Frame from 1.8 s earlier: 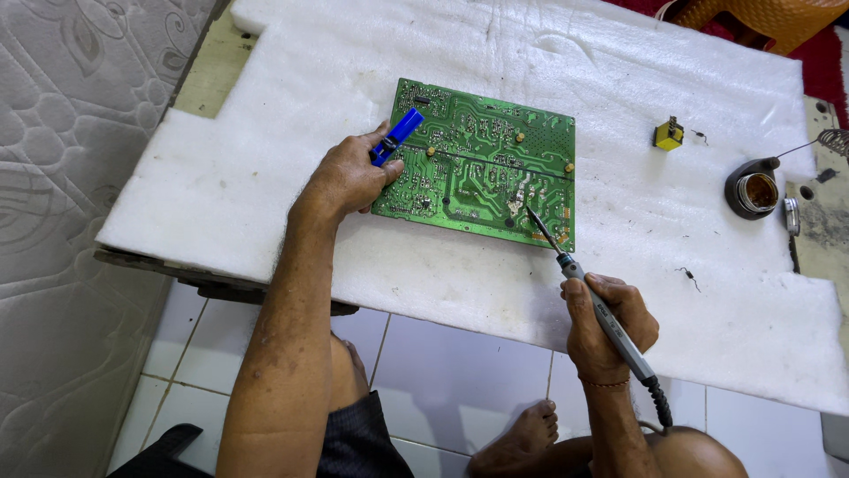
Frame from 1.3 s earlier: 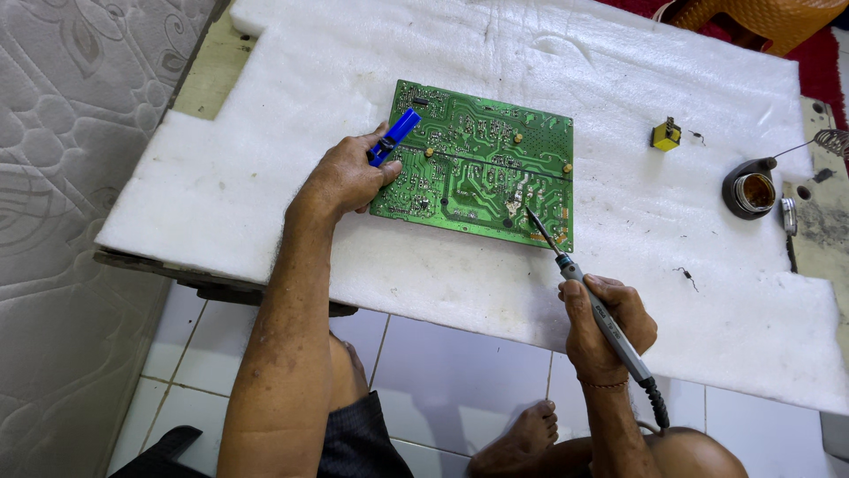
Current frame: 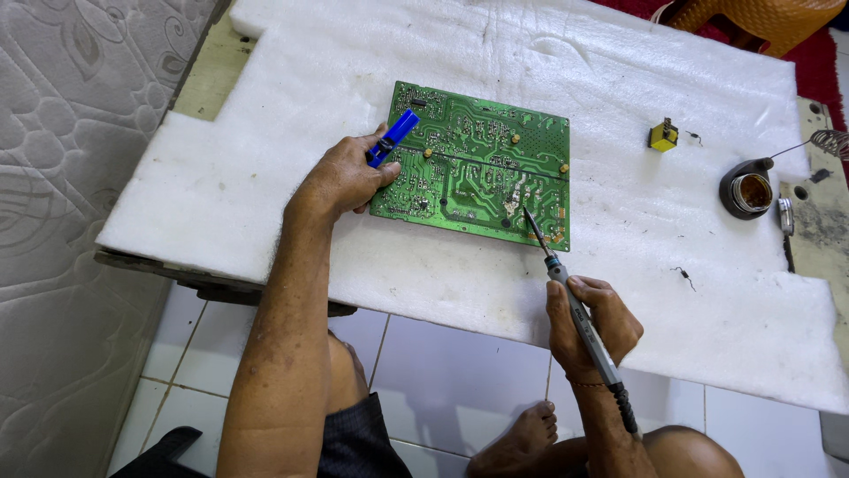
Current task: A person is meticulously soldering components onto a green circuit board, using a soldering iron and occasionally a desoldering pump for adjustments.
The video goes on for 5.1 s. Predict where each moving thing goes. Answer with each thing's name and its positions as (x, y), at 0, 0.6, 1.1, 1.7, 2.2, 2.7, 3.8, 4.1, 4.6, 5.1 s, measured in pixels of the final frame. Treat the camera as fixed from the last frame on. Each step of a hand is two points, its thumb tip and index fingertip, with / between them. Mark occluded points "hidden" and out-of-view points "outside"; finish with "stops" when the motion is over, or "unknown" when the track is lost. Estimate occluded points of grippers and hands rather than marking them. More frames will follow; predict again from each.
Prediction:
gray soldering iron: (577, 311) (587, 306) (545, 309) (542, 311) (545, 311) (544, 314) (549, 313) (567, 311) stops
right hand: (558, 279)/(571, 290) (570, 275)/(581, 287) (533, 283)/(539, 294) (525, 285)/(535, 291) (529, 284)/(537, 291) (524, 286)/(535, 289) (531, 282)/(541, 290) (549, 282)/(559, 289) stops

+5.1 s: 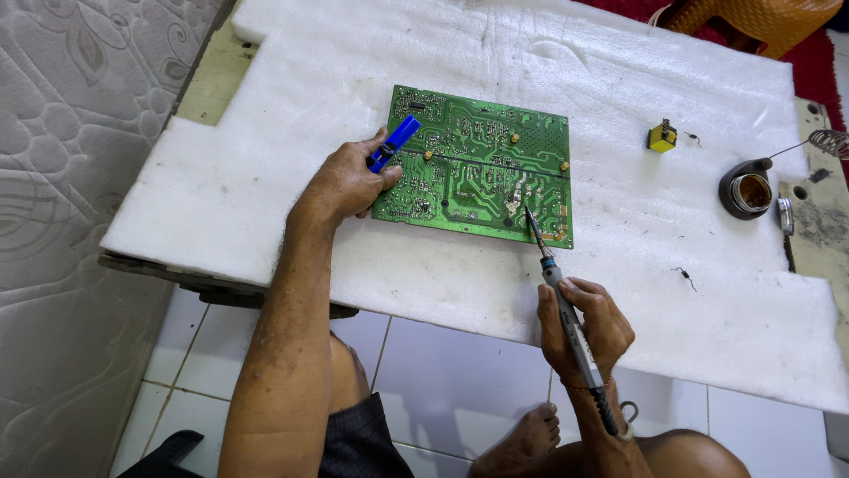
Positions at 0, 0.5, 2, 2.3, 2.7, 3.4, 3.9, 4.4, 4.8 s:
gray soldering iron: (566, 312) (580, 309) (589, 307) (583, 305) (595, 305) (615, 294) (630, 263) stops
right hand: (545, 283)/(560, 292) (561, 279)/(573, 285) (568, 277)/(581, 283) (559, 273)/(576, 279) (566, 277)/(579, 281) (589, 266)/(598, 269) (608, 242)/(615, 253) stops

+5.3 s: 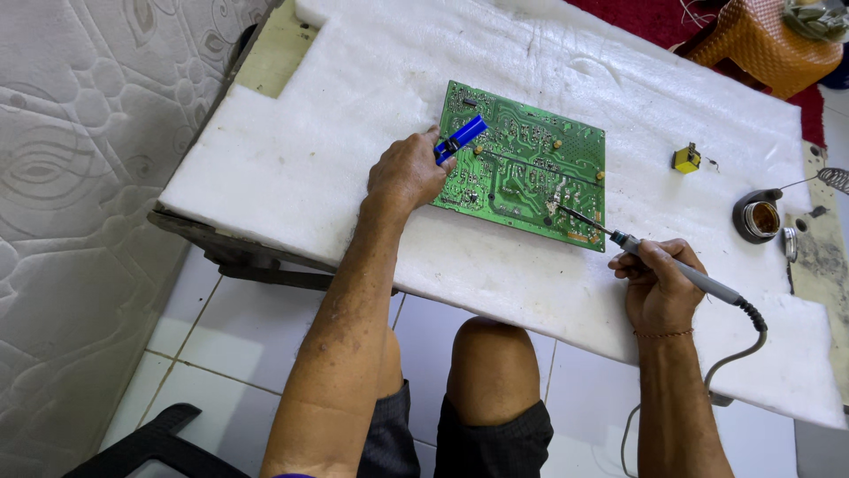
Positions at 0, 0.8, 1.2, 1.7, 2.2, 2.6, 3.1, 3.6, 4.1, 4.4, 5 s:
gray soldering iron: (661, 260) (658, 261) (654, 267) (653, 271) (637, 282) (635, 279) (638, 279) stops
blue and silver desoldering pump: (452, 145) (448, 143) (451, 144) (452, 143) (454, 140) (436, 85) (450, 128) (426, 106) (559, 120) (575, 89) (556, 119)
left hand: (455, 160)/(436, 125) (446, 155)/(434, 127) (456, 159)/(434, 123) (456, 159)/(435, 124) (456, 151)/(442, 134) (492, 93)/(455, 89) (453, 153)/(438, 156) (462, 124)/(410, 98) (565, 86)/(589, 107) (600, 98)/(588, 104) (591, 126)/(564, 128)
right hand: (643, 245)/(653, 260) (640, 246)/(647, 251) (635, 253)/(642, 258) (634, 254)/(639, 262) (612, 265)/(622, 266) (611, 260)/(620, 260) (616, 260)/(622, 261) (624, 262)/(629, 261) stops

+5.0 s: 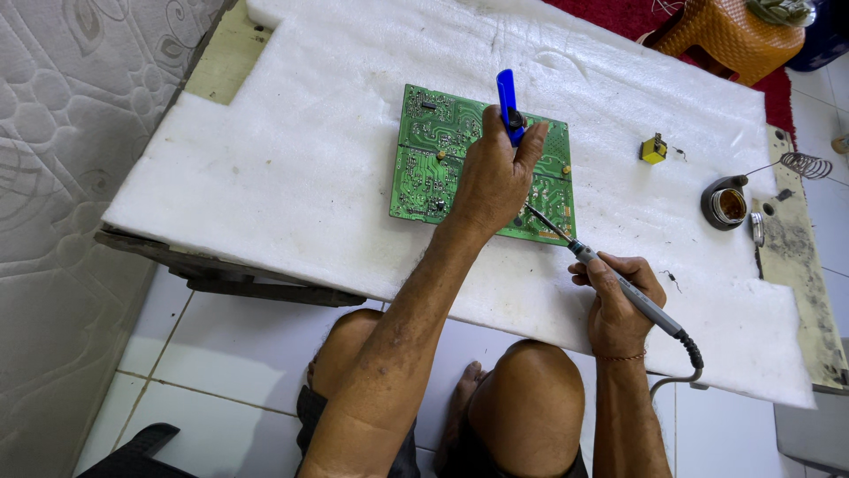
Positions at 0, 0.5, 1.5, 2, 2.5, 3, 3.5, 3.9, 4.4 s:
gray soldering iron: (612, 276) (613, 275) (610, 277) (615, 279) (608, 275) (614, 276) (624, 279) (632, 277) (574, 278)
blue and silver desoldering pump: (512, 119) (511, 121) (478, 127) (481, 130) (484, 131) (485, 132) (483, 131) (489, 157) (511, 239)
left hand: (546, 126)/(522, 128) (545, 127)/(522, 128) (496, 103)/(491, 112) (503, 108)/(493, 116) (509, 112)/(498, 118) (510, 112)/(501, 119) (507, 111)/(497, 116) (541, 136)/(520, 159) (563, 220)/(558, 235)
right hand: (594, 259)/(600, 257) (594, 261)/(600, 259) (590, 261)/(597, 260) (593, 261)/(599, 261) (588, 261)/(595, 260) (592, 261)/(600, 260) (604, 263)/(611, 262) (614, 255)/(623, 257) (551, 254)/(586, 254)

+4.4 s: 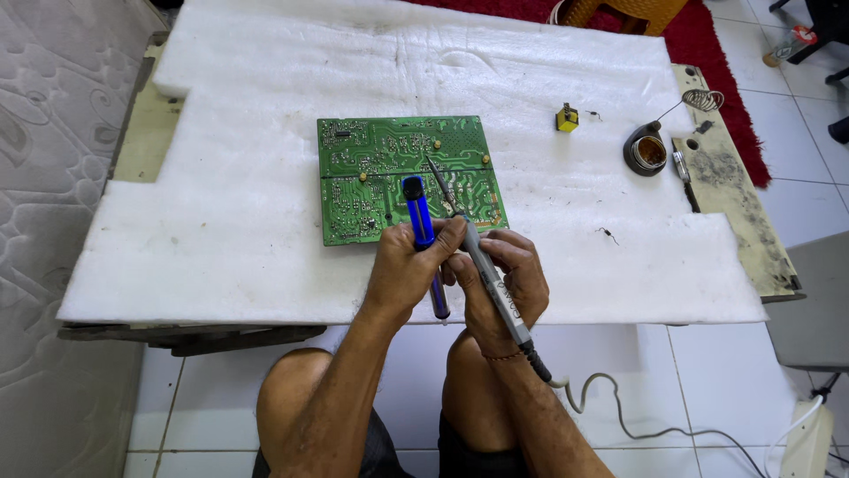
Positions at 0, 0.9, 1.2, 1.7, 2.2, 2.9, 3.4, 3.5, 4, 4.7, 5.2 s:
green circuit board: (409, 174) (409, 174) (409, 174) (409, 174) (409, 174) (409, 174) (410, 179) (412, 181) (408, 175) (418, 170) (491, 94)
gray soldering iron: (486, 268) (453, 244) (460, 247) (452, 245) (444, 252) (432, 264) (436, 274) (436, 276) (440, 276) (440, 279) (445, 283)
blue and silver desoldering pump: (426, 247) (414, 257) (423, 253) (416, 251) (410, 260) (403, 280) (406, 290) stops
left hand: (464, 219)/(468, 232) (431, 210)/(452, 226) (448, 217)/(463, 232) (441, 216)/(455, 232) (437, 231)/(447, 243) (428, 243)/(440, 260) (424, 256)/(439, 260) (423, 256)/(439, 261) (427, 260)/(442, 261) (430, 262)/(444, 265) (433, 268)/(446, 268)
right hand: (457, 253)/(488, 245) (498, 452)/(461, 400) (558, 300)/(568, 269) (603, 257)/(641, 229) (601, 258)/(631, 239) (538, 199)/(549, 182) (483, 188)/(486, 183) (478, 184)/(484, 190) (489, 170)/(491, 171) (477, 165)/(479, 164) (546, 140)/(572, 117)

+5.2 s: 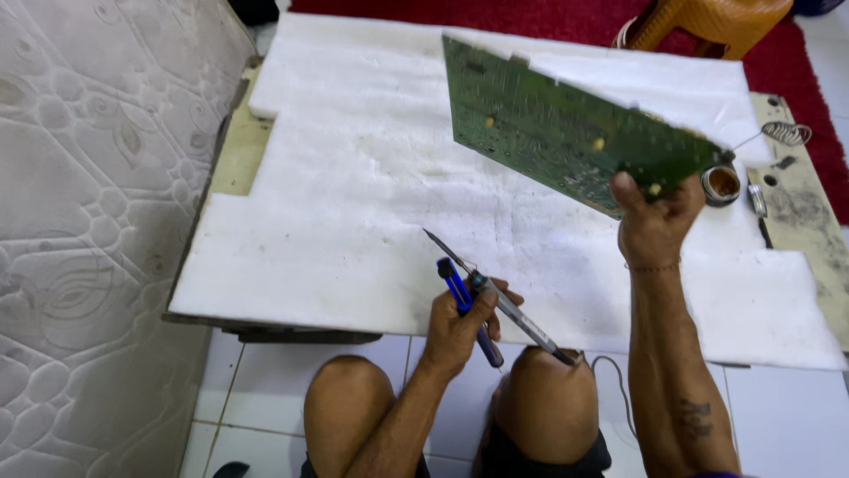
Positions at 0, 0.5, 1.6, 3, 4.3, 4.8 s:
green circuit board: (564, 130) (520, 119) (464, 160) stops
right hand: (616, 174)/(645, 152) (578, 129)/(589, 126) (530, 254)/(520, 244) (531, 252)/(520, 240) (514, 249)/(521, 248) (555, 199)/(554, 205)

